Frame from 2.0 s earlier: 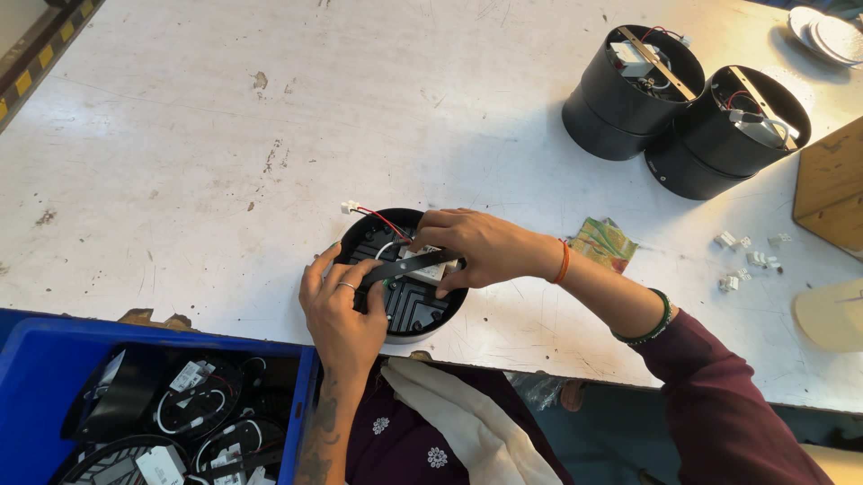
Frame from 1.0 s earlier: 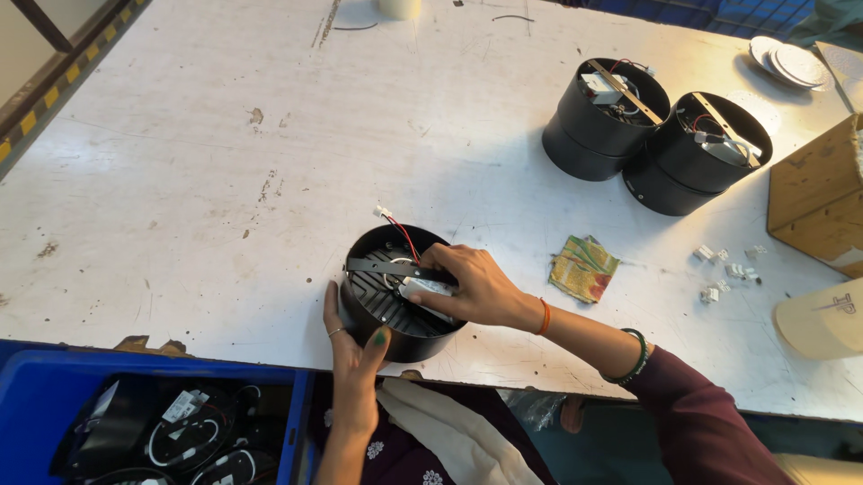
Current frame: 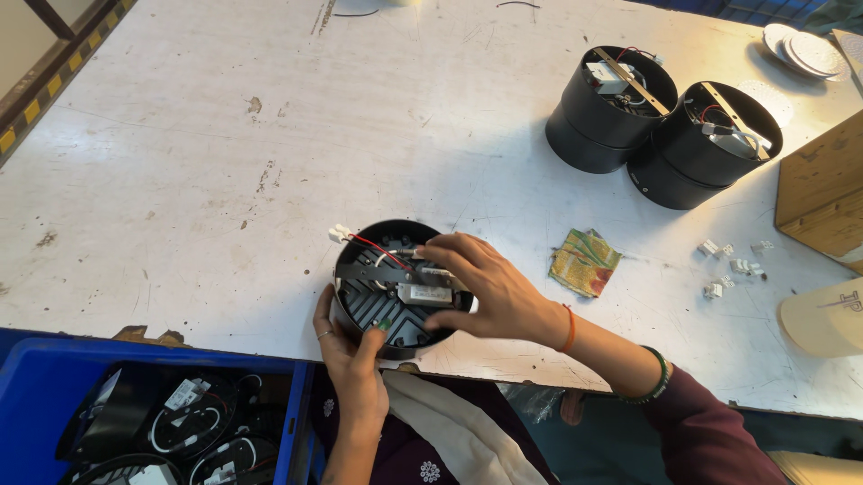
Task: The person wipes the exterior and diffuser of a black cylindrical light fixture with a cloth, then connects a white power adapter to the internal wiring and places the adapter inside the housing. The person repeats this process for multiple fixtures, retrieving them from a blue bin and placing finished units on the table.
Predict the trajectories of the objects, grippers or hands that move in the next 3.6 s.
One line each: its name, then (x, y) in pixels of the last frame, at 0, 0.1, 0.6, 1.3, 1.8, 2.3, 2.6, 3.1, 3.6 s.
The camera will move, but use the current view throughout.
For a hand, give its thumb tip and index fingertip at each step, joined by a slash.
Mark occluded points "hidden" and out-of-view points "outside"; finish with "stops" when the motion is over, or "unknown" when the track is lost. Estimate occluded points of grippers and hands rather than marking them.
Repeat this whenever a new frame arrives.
black cylindrical light fixture: (402, 288) (396, 279) (436, 235) (513, 186) (516, 174) (511, 165) (505, 119) (506, 100) (506, 100)
white power adapter: (425, 294) (421, 285) (457, 236) hidden hidden hidden hidden hidden hidden
left hand: (380, 328)/(334, 286) (377, 321)/(325, 281) (468, 286)/(364, 221) (397, 269)/(391, 254) (400, 276)/(399, 270) (396, 281)/(398, 275) (394, 278)/(396, 273) (393, 273)/(391, 271) (400, 280)/(398, 275)
right hand: (427, 336)/(420, 245) (436, 366)/(422, 261) (442, 310)/(484, 236) (547, 198)/(525, 207) (564, 168)/(554, 173) (499, 218)/(524, 167) (489, 164)/(510, 120) (493, 192)/(498, 140) (583, 277)/(609, 243)

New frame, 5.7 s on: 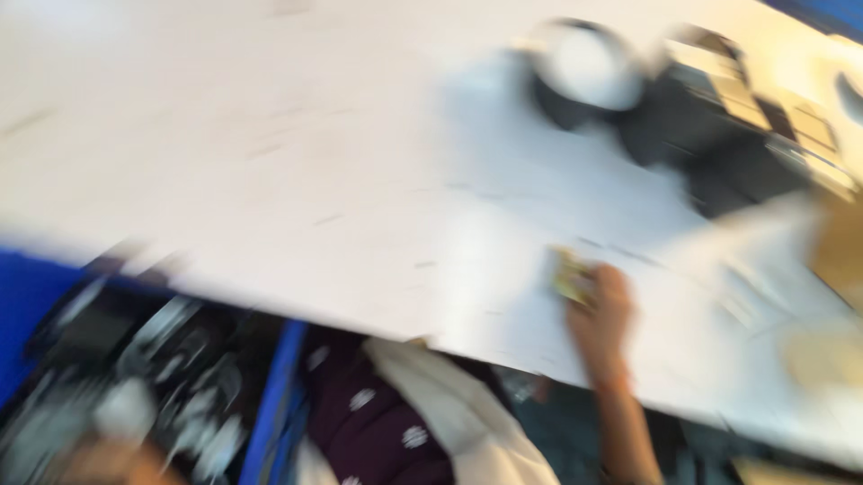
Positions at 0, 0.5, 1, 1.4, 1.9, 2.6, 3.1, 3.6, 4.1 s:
black cylindrical light fixture: hidden hidden (378, 236) (463, 296) (494, 301) (501, 316) (508, 322) (530, 315) (539, 267)
yellow-green patterned cloth: (570, 275) (534, 275) (561, 282) (603, 282) (564, 281) (559, 275) (550, 253) (568, 245) (568, 267)
right hand: (578, 291)/(585, 279) (536, 299)/(543, 278) (548, 291)/(576, 282) (601, 283)/(605, 276) (567, 366)/(532, 297) (583, 354)/(537, 300) (560, 288)/(539, 252) (569, 263)/(567, 239) (538, 301)/(547, 288)

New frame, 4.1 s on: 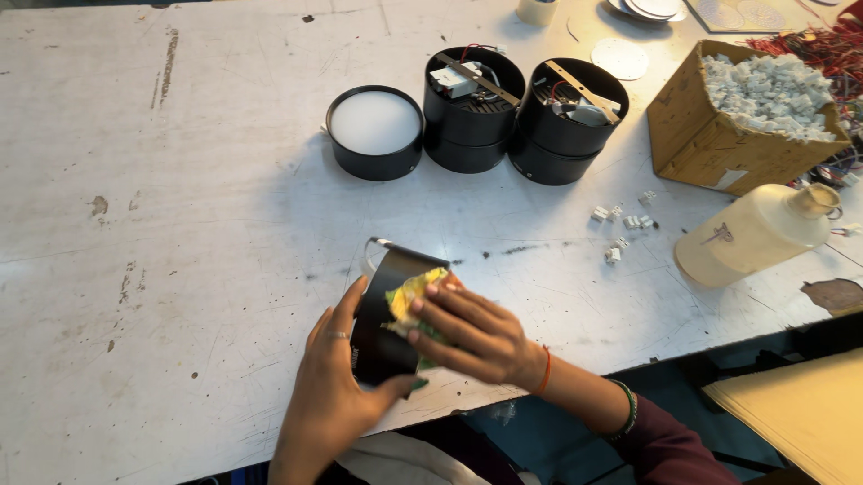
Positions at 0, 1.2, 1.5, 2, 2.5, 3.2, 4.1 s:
black cylindrical light fixture: (396, 321) (377, 335) (361, 351) (339, 370) (338, 347) (340, 329) (327, 373)
yellow-green patterned cloth: (419, 307) (433, 278) (346, 344) (402, 322) (474, 305) (417, 313) (308, 311)
white power adapter: hidden hidden hidden hidden (297, 307) (289, 316) (286, 329)
left hand: (428, 386)/(367, 274) (382, 384)/(307, 332) (370, 390)/(302, 339) (344, 414)/(272, 394) (341, 395)/(274, 369) (368, 371)/(305, 317) (356, 388)/(294, 331)
right hand: (421, 347)/(412, 336) (432, 318)/(414, 281) (351, 451)/(325, 346) (412, 326)/(376, 334) (476, 310)/(458, 298) (435, 314)/(411, 302) (330, 328)/(315, 303)

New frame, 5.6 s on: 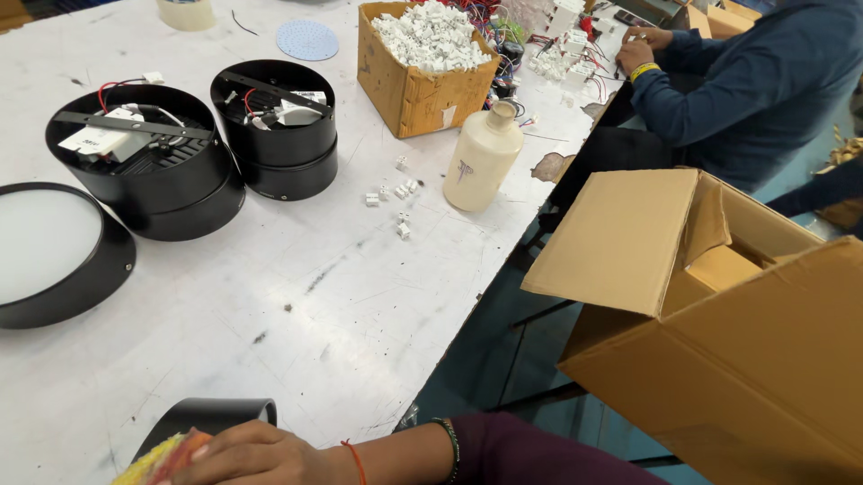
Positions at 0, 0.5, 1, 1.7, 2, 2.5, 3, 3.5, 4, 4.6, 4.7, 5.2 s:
black cylindrical light fixture: (209, 434) (205, 438) (216, 465) (200, 461) (192, 446) (218, 398) (214, 395) (233, 382) (208, 444) (204, 448) (204, 446) (248, 416)
yellow-green patterned cloth: (164, 462) (176, 456) (200, 432) (260, 389) (244, 391) (280, 361) (274, 356) (305, 307) (279, 365) (281, 368) (282, 368) (288, 321)
left hand: (231, 428)/(202, 397) (241, 424)/(211, 392) (216, 451)/(177, 421) outside outside outside outside outside outside outside outside outside/(144, 478)
right hand: outside outside (256, 453)/(224, 442) (279, 407)/(256, 377) (254, 415)/(247, 366) (276, 363)/(285, 302) (278, 357)/(282, 286) (315, 332)/(306, 277) (269, 405)/(251, 344) (274, 406)/(248, 352) (277, 403)/(252, 353) (281, 330)/(270, 321)

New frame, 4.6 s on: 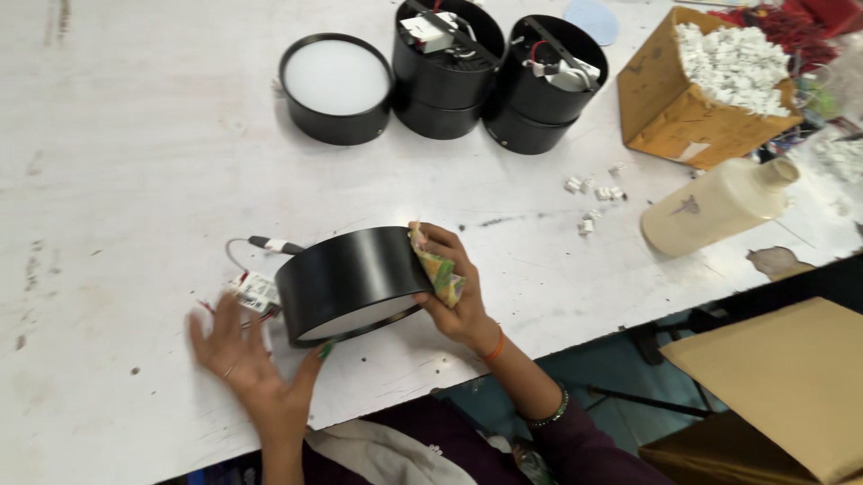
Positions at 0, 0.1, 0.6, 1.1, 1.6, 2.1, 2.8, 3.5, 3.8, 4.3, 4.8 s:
black cylindrical light fixture: (353, 286) (352, 285) (383, 288) (359, 287) (352, 292) (361, 290) (369, 286) (373, 283) (370, 284) (358, 292) (350, 301)
yellow-green patterned cloth: (438, 267) (438, 267) (457, 236) (487, 232) (470, 268) stops
translucent plastic bottle: (713, 206) (713, 206) (713, 206) (713, 206) (713, 206) (709, 192) (551, 234) (554, 233) (582, 225) (646, 183) (646, 183)
left hand: (328, 346)/(206, 318) (346, 328)/(264, 273) (365, 344)/(306, 279) (313, 320)/(296, 293) (304, 320)/(287, 297) (309, 323)/(294, 298) (321, 316)/(304, 291) (325, 313)/(306, 291) (322, 315)/(303, 290) (312, 326)/(296, 297) (299, 334)/(287, 307)
right hand: (410, 293)/(417, 241) (414, 292)/(418, 243) (443, 242)/(433, 231) (499, 215)/(480, 208) (676, 220)/(813, 234) (663, 201)/(776, 187) (539, 259)/(545, 218) (556, 259)/(539, 227) (560, 258)/(630, 196) (722, 183)/(811, 161) (669, 168)/(759, 142)

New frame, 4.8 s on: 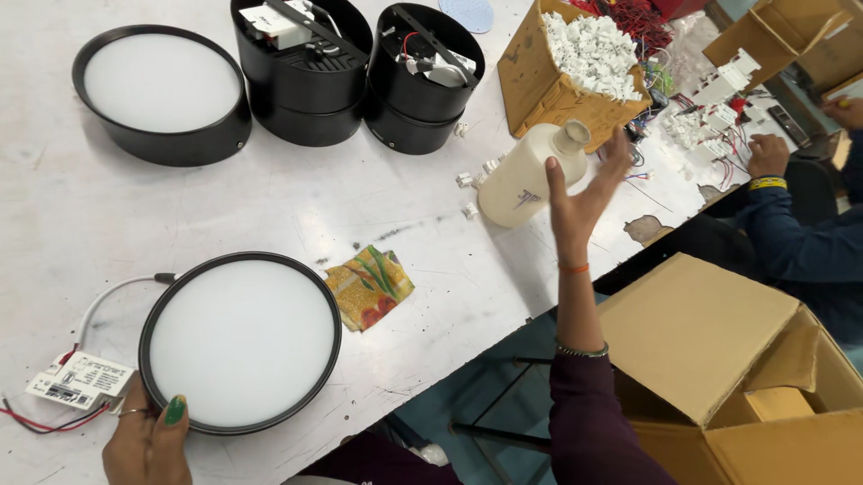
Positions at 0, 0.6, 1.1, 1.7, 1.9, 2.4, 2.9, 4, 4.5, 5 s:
black cylindrical light fixture: (240, 342) (264, 326) (242, 326) (251, 331) (252, 329) (247, 337) (248, 339) (264, 344) (268, 347) (269, 351)
yellow-green patterned cloth: (368, 287) (371, 286) (225, 347) (235, 282) (129, 315) (220, 317) (258, 338) (167, 450) (140, 419) (143, 418)
left hand: (176, 399)/(156, 367) (209, 379)/(178, 343) (179, 356)/(170, 326) (187, 366)/(167, 333) (190, 366)/(163, 333) (180, 375)/(155, 338) (168, 374)/(152, 341) (147, 373)/(171, 338) stops
right hand: (549, 159)/(618, 131) (386, 273)/(379, 251) (304, 354)/(266, 339) (305, 292)/(262, 266) (255, 311)/(172, 307) (310, 303)/(254, 303) (332, 315)/(288, 319) (270, 407)/(197, 423) (238, 383)/(165, 396) (239, 374)/(168, 390)

